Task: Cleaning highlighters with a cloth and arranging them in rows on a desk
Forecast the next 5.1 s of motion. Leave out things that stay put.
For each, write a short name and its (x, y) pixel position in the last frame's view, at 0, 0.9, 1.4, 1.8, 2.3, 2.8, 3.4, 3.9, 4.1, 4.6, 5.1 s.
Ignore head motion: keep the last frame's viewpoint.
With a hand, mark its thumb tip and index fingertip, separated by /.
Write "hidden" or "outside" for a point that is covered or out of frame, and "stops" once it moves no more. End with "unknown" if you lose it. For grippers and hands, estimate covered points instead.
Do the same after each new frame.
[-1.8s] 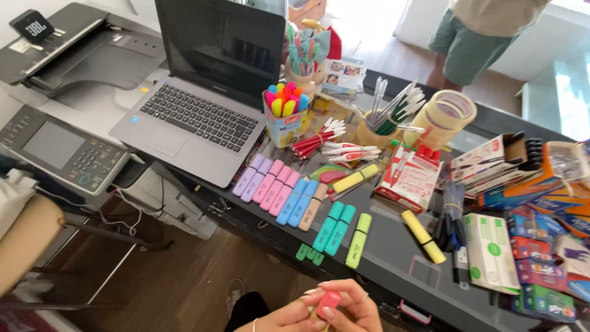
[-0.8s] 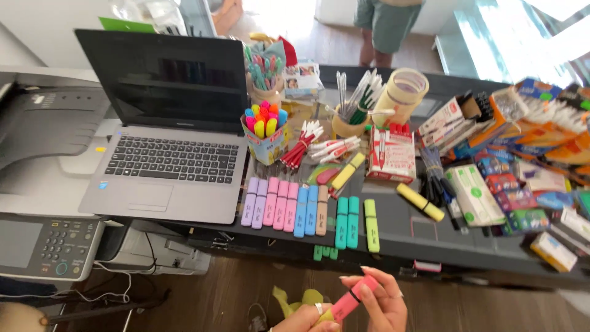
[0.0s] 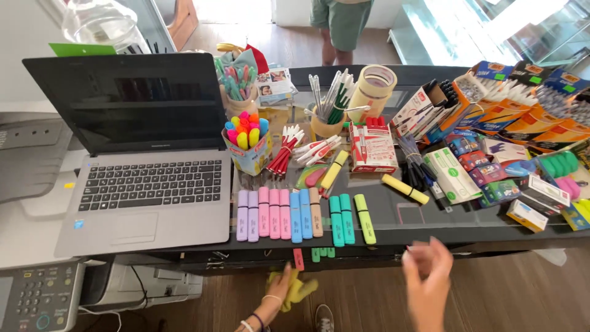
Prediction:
coral pink highlighter: (298, 257) (310, 260) stops
pastel yellow highlighter: (406, 189) (413, 287) (392, 287) (400, 293) (404, 293) (403, 297) (412, 299) (409, 303) (410, 309) (423, 308) (417, 271)
yellow cleaning cloth: (295, 288) (359, 301) (398, 327) (396, 326) (387, 320) (383, 320) (394, 312) (396, 305) (395, 313) (394, 315) (389, 323)
left hand: (288, 265)/(293, 281) (348, 287)/(363, 287) (397, 302)/(394, 318) (405, 309)/(396, 321) (402, 307)/(392, 316) (356, 289)/(385, 280) (380, 301)/(390, 273) (389, 301)/(380, 266) (379, 292)/(394, 293) (372, 298)/(393, 282) (389, 312)/(398, 302)
right hand: (406, 257)/(429, 240) (435, 279)/(423, 271) (383, 281)/(389, 288) (401, 266)/(398, 272) (421, 268)/(406, 273) (416, 299)/(411, 294) (422, 299)/(415, 296) (417, 305)/(413, 300) (417, 311)/(413, 300) (445, 302)/(450, 301) (423, 263)/(425, 242)

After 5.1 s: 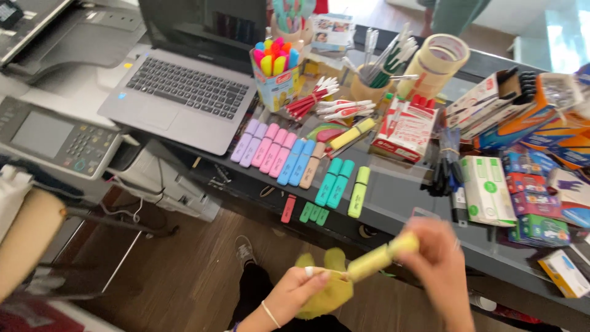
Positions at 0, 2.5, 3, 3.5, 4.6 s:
pastel yellow highlighter: (382, 257) (381, 196) stops
pastel yellow highlighter: (351, 135) hidden (357, 286) (351, 276) (365, 264)

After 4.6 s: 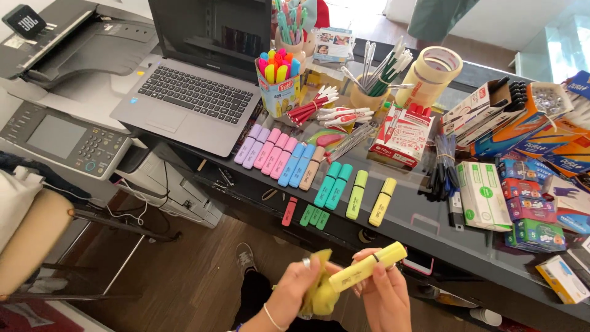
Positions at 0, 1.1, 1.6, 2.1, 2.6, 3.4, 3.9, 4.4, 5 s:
pastel yellow highlighter: (367, 267) (368, 276) (359, 281) (363, 281) (363, 282) (366, 291) (380, 262) (397, 206) (399, 206)
yellow cleaning cloth: (321, 288) (316, 289) (319, 283) (308, 294) (315, 266) (328, 293) (324, 292) (318, 293) (326, 301)
left hand: (319, 257)/(347, 275) (314, 271)/(348, 256) (324, 263)/(339, 270) (306, 248)/(334, 259) (324, 274)/(340, 259) (333, 280)/(346, 276) (328, 276)/(342, 270) (312, 272)/(328, 270) (329, 278)/(346, 282)
right hand: (376, 264)/(357, 260) (376, 280)/(360, 266) (358, 284)/(349, 270) (368, 286)/(358, 269) (362, 288)/(355, 271) (361, 298)/(356, 282) (385, 257)/(372, 255) (396, 198)/(411, 192) (329, 318)/(326, 295)

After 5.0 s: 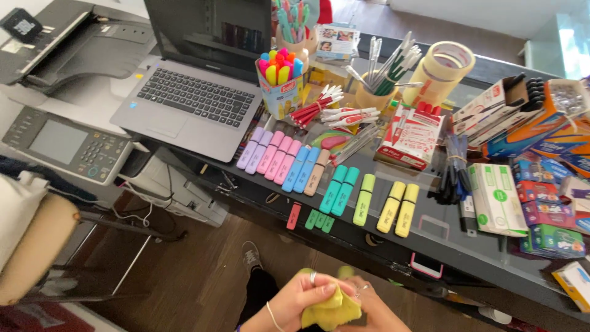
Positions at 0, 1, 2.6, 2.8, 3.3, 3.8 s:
beige highlighter: (316, 172) (316, 172) (326, 157) (324, 172) (320, 229) (345, 264)
yellow cleaning cloth: (331, 309) (332, 301) (268, 229) (267, 238) (278, 228) (302, 271)
left hand: (334, 288)/(351, 291) (307, 271)/(323, 257) (264, 256)/(278, 251) (263, 247)/(268, 239) (290, 247)/(281, 231) (308, 272)/(311, 277)
right hand: (334, 326)/(331, 302) (372, 310)/(370, 326) (324, 172)/(335, 181) (325, 189)/(318, 178) (332, 237)/(313, 246) (357, 276)/(334, 280)

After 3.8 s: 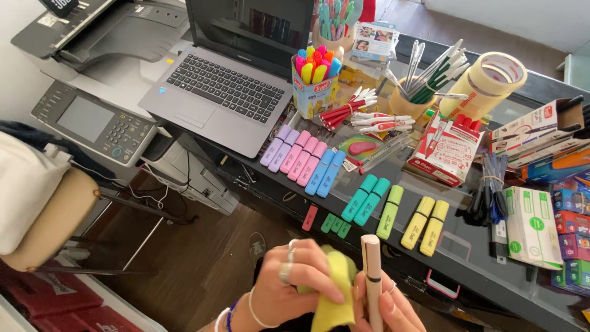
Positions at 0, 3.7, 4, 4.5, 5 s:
beige highlighter: (373, 284) (369, 315) (372, 318) (375, 310) (376, 320)
yellow cleaning cloth: (334, 291) outside outside outside outside
left hand: (341, 294)/(343, 299) outside/(339, 325) outside/(340, 329) (358, 326)/(343, 320) (356, 330)/(343, 326)
right hand: (384, 297)/(357, 297) (378, 325)/(356, 300) (383, 327)/(358, 301) (385, 323)/(354, 296) (382, 321)/(352, 289)

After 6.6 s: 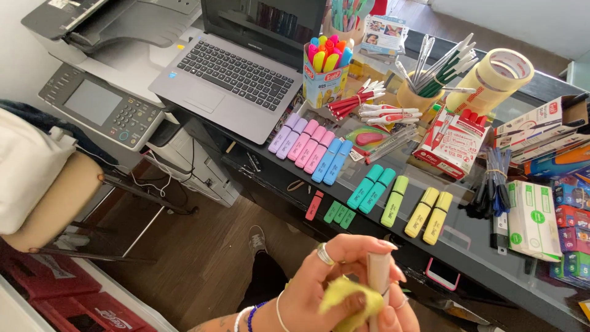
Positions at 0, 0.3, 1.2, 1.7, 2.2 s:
left hand: (375, 298)/(383, 251) (390, 315)/(387, 249) (387, 305)/(391, 251) (373, 296)/(391, 248) (372, 308)/(384, 245)
right hand: (385, 311)/(381, 283) (395, 306)/(366, 275) (383, 286)/(375, 251) (374, 251)/(370, 234) (375, 283)/(369, 246)

